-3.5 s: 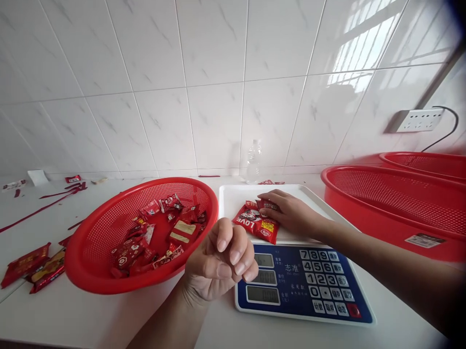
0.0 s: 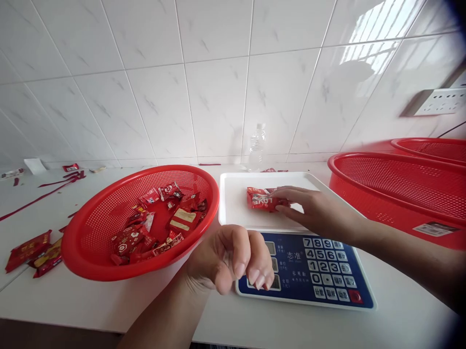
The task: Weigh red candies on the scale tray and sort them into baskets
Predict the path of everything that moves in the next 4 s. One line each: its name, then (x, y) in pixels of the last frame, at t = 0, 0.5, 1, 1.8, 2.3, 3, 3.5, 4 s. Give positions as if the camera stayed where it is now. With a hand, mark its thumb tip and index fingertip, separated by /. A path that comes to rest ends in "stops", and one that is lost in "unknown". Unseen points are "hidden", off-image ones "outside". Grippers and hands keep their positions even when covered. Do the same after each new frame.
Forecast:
red LOVE snack packet: (265, 201) (308, 164) hidden hidden hidden hidden hidden hidden
small bright red candy: hidden (261, 190) (261, 190) (290, 180) hidden hidden hidden hidden
left hand: (227, 301)/(226, 271) (174, 219)/(241, 230) (182, 207)/(257, 187) (208, 194)/(246, 194) (261, 211)/(271, 207) outside/(465, 136) (376, 167)/(383, 149) (376, 182)/outside
right hand: (277, 205)/(268, 205) (325, 167)/(320, 167) (371, 164)/(374, 162) (276, 178)/(278, 176) (337, 164)/(330, 140) unknown

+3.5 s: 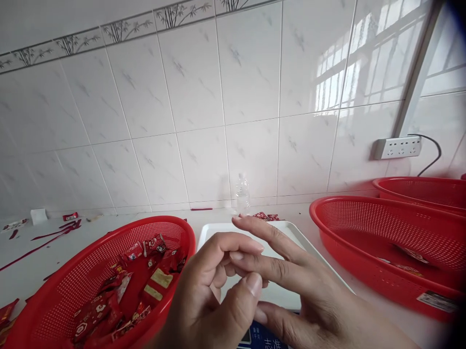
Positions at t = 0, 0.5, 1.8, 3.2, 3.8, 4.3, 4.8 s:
left hand: (258, 269)/(260, 253) (263, 282)/(283, 280) (249, 277)/(267, 291) (234, 256)/(248, 258) (232, 243)/(237, 255) (222, 242)/(233, 253) (246, 252)/(240, 282)
right hand: (252, 311)/(228, 256) outside/(236, 260) (262, 330)/(238, 269) (256, 285)/(239, 237) (248, 258)/(230, 235) (249, 259)/(232, 226) (260, 253)/(264, 264)

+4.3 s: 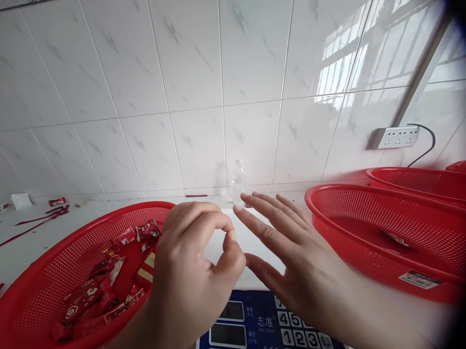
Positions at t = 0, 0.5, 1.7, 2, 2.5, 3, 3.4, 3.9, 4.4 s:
dark red square candy packet: hidden hidden hidden (113, 249) (222, 245) (214, 259) stops
small red candy with gold lettering: hidden hidden hidden hidden (241, 236) (262, 253) stops
left hand: (220, 227)/(232, 238) (246, 237)/(240, 268) (123, 279)/(124, 274) (137, 234)/(137, 233) (242, 246)/(245, 222) (182, 217)/(181, 210) (122, 289)/(127, 273) (126, 292)/(131, 279) (123, 292)/(121, 286)
right hand: (248, 244)/(231, 210) (262, 238)/(265, 249) (277, 220)/(259, 209) (271, 222)/(253, 214) (260, 237)/(247, 222) (266, 206)/(274, 233) (258, 216)/(257, 225) (274, 209)/(296, 154) (283, 234)/(278, 189)

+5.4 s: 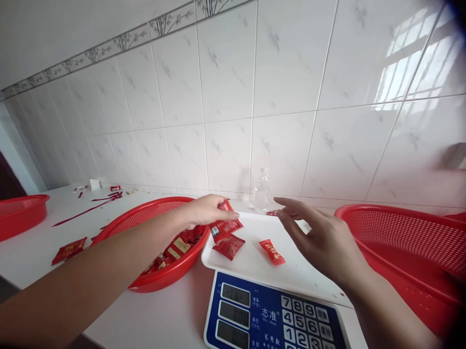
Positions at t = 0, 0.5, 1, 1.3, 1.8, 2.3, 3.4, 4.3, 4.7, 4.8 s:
large red snack packet with white label: (226, 223) (255, 254) (287, 241) (275, 261) (269, 262) (274, 265) stops
small red candy with gold lettering: hidden hidden (249, 250) (249, 245) (256, 239) stops
left hand: (239, 215)/(231, 217) (254, 234)/(250, 226) (257, 229)/(252, 229) (250, 249)/(249, 232) (259, 233)/(254, 231) (275, 249)/(263, 237) (163, 253)/(163, 249) (146, 275)/(144, 272) (146, 283)/(145, 280) (150, 274)/(147, 272)
right hand: (281, 213)/(273, 202) (260, 252)/(246, 231) (295, 232)/(276, 219) (282, 253)/(268, 241) (276, 256)/(260, 251) (276, 239)/(264, 243) (342, 226)/(323, 235) (307, 230)/(298, 222) (299, 222)/(292, 223) (297, 221)/(289, 220)

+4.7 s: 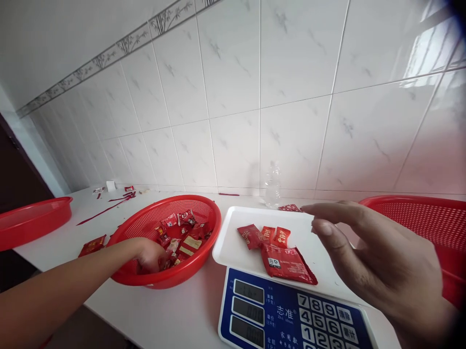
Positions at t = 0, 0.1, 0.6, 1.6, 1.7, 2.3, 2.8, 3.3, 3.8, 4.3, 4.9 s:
small red candy with gold lettering: hidden hidden (226, 225) (252, 254) stops
small red candy with gold lettering: hidden hidden (239, 219) (252, 227) (254, 226) (267, 227) stops
left hand: (161, 277)/(159, 275) (163, 269)/(161, 267) (246, 225)/(246, 215) (258, 237)/(267, 225) (259, 236)/(268, 224) (270, 232)/(277, 223) (387, 256)/(341, 194) (265, 193)/(263, 193) (184, 255)/(184, 251) (181, 229)/(181, 224) (187, 228)/(188, 224)
right hand: (314, 217)/(306, 218) (312, 215)/(304, 215) (291, 208)/(290, 213) (394, 159)/(374, 209) (370, 167)/(381, 206) outside/(335, 177) (300, 222)/(352, 173) (299, 220)/(286, 192) (289, 214)/(281, 207) (289, 214)/(279, 209) (287, 216)/(279, 212)

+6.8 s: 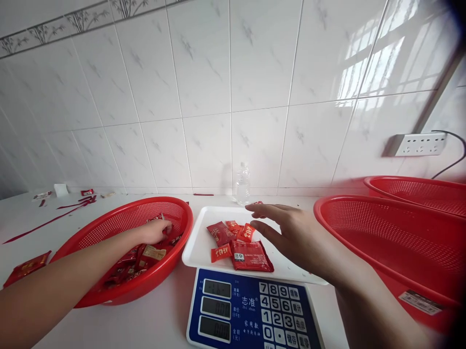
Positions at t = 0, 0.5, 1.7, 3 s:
small red candy with gold lettering: hidden (177, 204) (192, 249) (196, 249)
left hand: (175, 235)/(174, 232) (178, 206)/(177, 201) (193, 253)/(195, 243) (198, 251)/(199, 241)
right hand: (255, 219)/(245, 209) (249, 257)/(235, 242) (242, 246)/(242, 221) (314, 217)/(313, 213)

